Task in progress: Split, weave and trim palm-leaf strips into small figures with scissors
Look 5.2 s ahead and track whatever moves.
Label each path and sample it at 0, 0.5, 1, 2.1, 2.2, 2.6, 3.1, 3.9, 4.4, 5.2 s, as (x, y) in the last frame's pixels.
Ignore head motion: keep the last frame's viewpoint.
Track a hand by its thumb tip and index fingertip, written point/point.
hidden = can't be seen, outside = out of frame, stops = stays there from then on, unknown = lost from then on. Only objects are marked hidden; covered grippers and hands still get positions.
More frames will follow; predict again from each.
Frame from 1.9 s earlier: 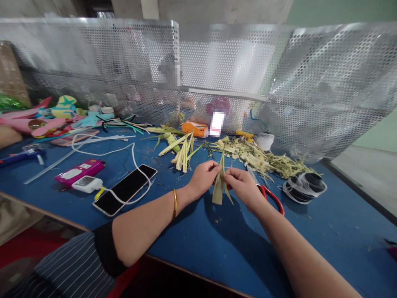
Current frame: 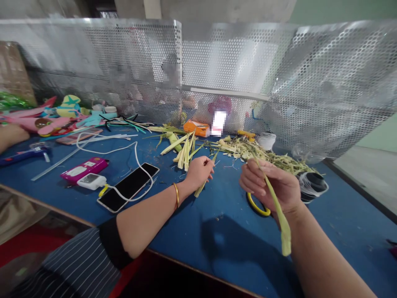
pale green palm-leaf strips: (205, 177) (212, 180) (213, 178) (226, 162) (227, 163) (228, 160) (227, 161) (224, 165) (220, 168) (224, 181)
thin green leaf strip: (276, 205) (231, 170) stops
left hand: (214, 163)/(214, 168) (219, 161)/(218, 167) (216, 157)/(216, 163) (226, 169)/(223, 172) (226, 169)/(223, 173) (227, 167)/(224, 172) (226, 167)/(226, 172) (225, 164)/(223, 165) (221, 162)/(221, 168) (227, 167)/(224, 174)
right hand: (255, 168)/(261, 178) (210, 179)/(217, 187) (209, 186)/(214, 192) (225, 170)/(227, 172) (225, 170)/(227, 172) (226, 170)/(227, 172) (225, 169)/(225, 172) (227, 170)/(229, 175) (223, 175)/(228, 181) (228, 165)/(230, 172)

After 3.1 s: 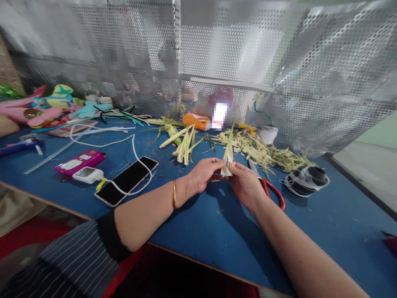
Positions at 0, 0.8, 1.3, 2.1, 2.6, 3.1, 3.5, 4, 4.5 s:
pale green palm-leaf strips: (228, 155) (225, 159) (221, 161) (225, 175) (226, 177) (230, 176) (229, 161) (210, 157) (223, 180)
left hand: (227, 161)/(227, 165) (226, 157)/(224, 159) (222, 156)/(221, 162) (228, 161)/(225, 168) (227, 162)/(228, 165) (227, 162)/(226, 166) (220, 157)/(220, 161) (212, 154)/(212, 159) (227, 165)/(227, 169)
right hand: (226, 163)/(227, 166) (229, 164)/(230, 169) (224, 169)/(229, 175) (230, 159)/(231, 165) (228, 164)/(233, 173) (230, 165)/(234, 172) (234, 166)/(237, 172) (261, 186)/(259, 195) (226, 165)/(233, 173)

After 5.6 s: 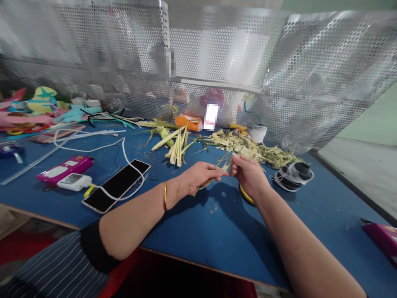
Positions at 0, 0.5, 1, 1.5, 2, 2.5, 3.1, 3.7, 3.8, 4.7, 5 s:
pale green palm-leaf strips: (218, 172) (223, 170) (228, 166) (230, 164) (226, 192) (225, 172) (202, 152) (191, 144) (191, 145) (181, 140) (182, 133)
left hand: (228, 172)/(225, 179) (226, 174)/(224, 181) (223, 171)/(220, 178) (220, 160)/(215, 173) (226, 171)/(226, 181) (223, 177)/(219, 185) (205, 163)/(208, 166) (202, 153)/(204, 157) (202, 151)/(204, 157) (194, 150)/(192, 153) (191, 139)/(189, 148)
right hand: (231, 154)/(233, 161) (231, 153)/(235, 163) (248, 147)/(252, 158) (256, 142)/(258, 153) (221, 160)/(226, 170) (238, 153)/(240, 162) (224, 138)/(223, 139) (221, 139)/(222, 143) (221, 139)/(221, 144) (225, 140)/(227, 149) (218, 154)/(222, 159)

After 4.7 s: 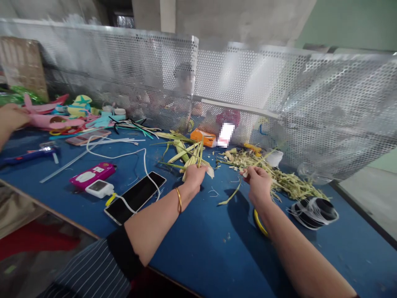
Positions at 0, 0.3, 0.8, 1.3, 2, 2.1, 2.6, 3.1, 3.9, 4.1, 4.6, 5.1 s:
red and yellow handled scissors: (259, 222) (259, 222) (259, 222) (259, 222) (259, 222) (259, 222) (259, 222) (259, 222) (289, 207) (267, 210) (262, 216) (260, 220)
pale green palm-leaf strips: (198, 157) (201, 151) (222, 170) (221, 171) (229, 180) (230, 180) (235, 183) (228, 174) (221, 167) (220, 165) (220, 168) (221, 173)
left hand: (210, 168)/(207, 171) (209, 158)/(205, 166) (237, 180)/(227, 187) (232, 176)/(229, 185) (233, 189)/(232, 192) (234, 189)/(232, 193) (235, 187)/(231, 195) (227, 179)/(225, 186) (220, 172)/(219, 180) (220, 170)/(220, 178) (222, 171)/(221, 179) (224, 176)/(222, 184)
right hand: (243, 163)/(244, 172) (235, 177)/(238, 182) (234, 191)/(236, 199) (241, 190)/(237, 193) (246, 184)/(247, 180) (243, 186)/(242, 186) (240, 192)/(239, 196) (264, 182)/(265, 187) (272, 205)/(271, 205) (251, 206)/(252, 190) (244, 212)/(242, 194) (244, 209)/(240, 197)

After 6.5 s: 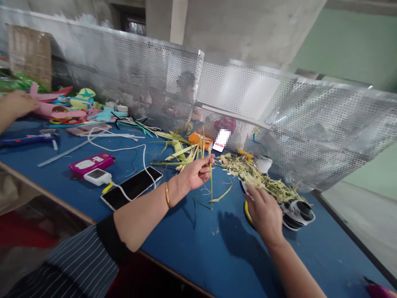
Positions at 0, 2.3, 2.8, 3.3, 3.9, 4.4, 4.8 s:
red and yellow handled scissors: (249, 205) (260, 202) (259, 202) (261, 201) (250, 210) (245, 211) (245, 211)
pale green palm-leaf strips: (208, 164) (203, 156) hidden hidden (207, 163) (218, 175) (216, 188)
left hand: (212, 157)/(213, 159) (207, 165)/(202, 170) unknown
right hand: (249, 194)/(246, 185) (245, 196)/(249, 188) (250, 194)/(250, 190) (251, 192)/(251, 194) (249, 200)/(252, 203) (248, 166)/(246, 171) (239, 173)/(239, 181)

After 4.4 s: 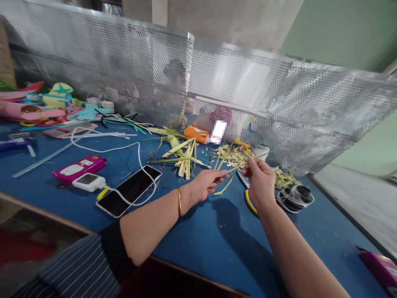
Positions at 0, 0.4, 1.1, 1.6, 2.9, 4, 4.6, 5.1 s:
pale green palm-leaf strips: (220, 168) (219, 181) (229, 176) (235, 175) (210, 178) (210, 176) stops
left hand: (226, 170)/(229, 178) (226, 172)/(233, 182) (235, 177)/(236, 188) (237, 177)/(233, 191) (216, 164)/(218, 166) (209, 160)/(210, 160) (207, 161)/(206, 159) (207, 163)/(208, 162)
right hand: (251, 155)/(248, 161) (242, 164)/(242, 172) (233, 169)/(237, 178) (237, 166)/(235, 171) (222, 192)/(219, 189) (217, 190)/(213, 193) (212, 194)/(214, 192) (209, 194)/(215, 192)

